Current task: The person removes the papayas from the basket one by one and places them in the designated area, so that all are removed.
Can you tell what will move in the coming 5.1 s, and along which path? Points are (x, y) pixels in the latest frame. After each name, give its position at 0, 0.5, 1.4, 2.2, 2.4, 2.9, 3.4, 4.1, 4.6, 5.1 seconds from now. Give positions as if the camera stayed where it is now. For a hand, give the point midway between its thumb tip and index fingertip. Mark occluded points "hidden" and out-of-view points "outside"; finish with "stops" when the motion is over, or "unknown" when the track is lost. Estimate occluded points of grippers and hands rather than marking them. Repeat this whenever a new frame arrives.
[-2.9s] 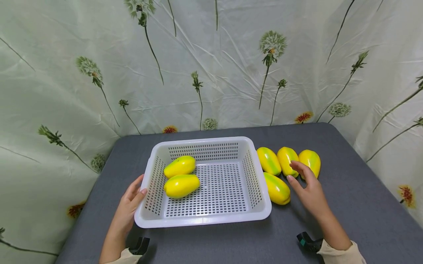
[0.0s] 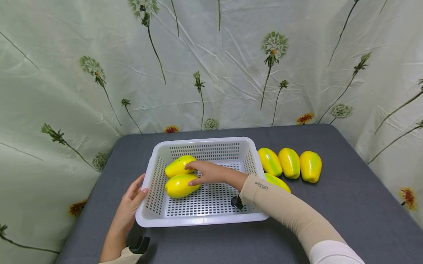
yellow papaya: (182, 186) (182, 186) (183, 177) (190, 154) (194, 150) (209, 139) (229, 137) (257, 145) (277, 159) (289, 172)
right hand: (183, 178) (186, 183) (187, 173) (196, 154) (202, 149) (218, 142) (240, 141) (267, 151) (286, 165) (298, 179)

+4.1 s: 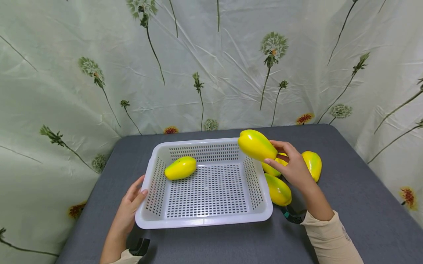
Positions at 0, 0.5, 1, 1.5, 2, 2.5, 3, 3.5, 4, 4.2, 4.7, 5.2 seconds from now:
yellow papaya: (257, 146) (277, 159) (289, 172) (294, 183) (295, 191) stops
right hand: (267, 152) (286, 166) (298, 180) (304, 190) (303, 197) (305, 194) (310, 188) (302, 165) (289, 145) (278, 138) (236, 131) (197, 139)

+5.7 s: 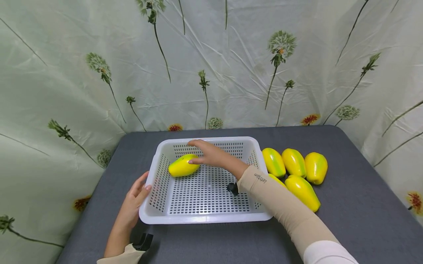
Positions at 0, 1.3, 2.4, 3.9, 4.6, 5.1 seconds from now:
yellow papaya: (184, 166) (183, 163) (187, 147) (261, 132) (297, 147) (317, 168)
right hand: (185, 153) (185, 161) (192, 146) (270, 137) (308, 156) (326, 175)

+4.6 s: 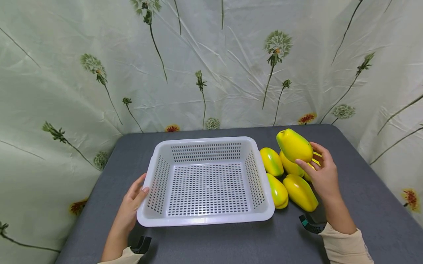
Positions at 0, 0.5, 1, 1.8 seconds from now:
yellow papaya: (295, 147) (314, 167) (323, 186) (327, 196)
right hand: (305, 155) (323, 174) (334, 190) (335, 199)

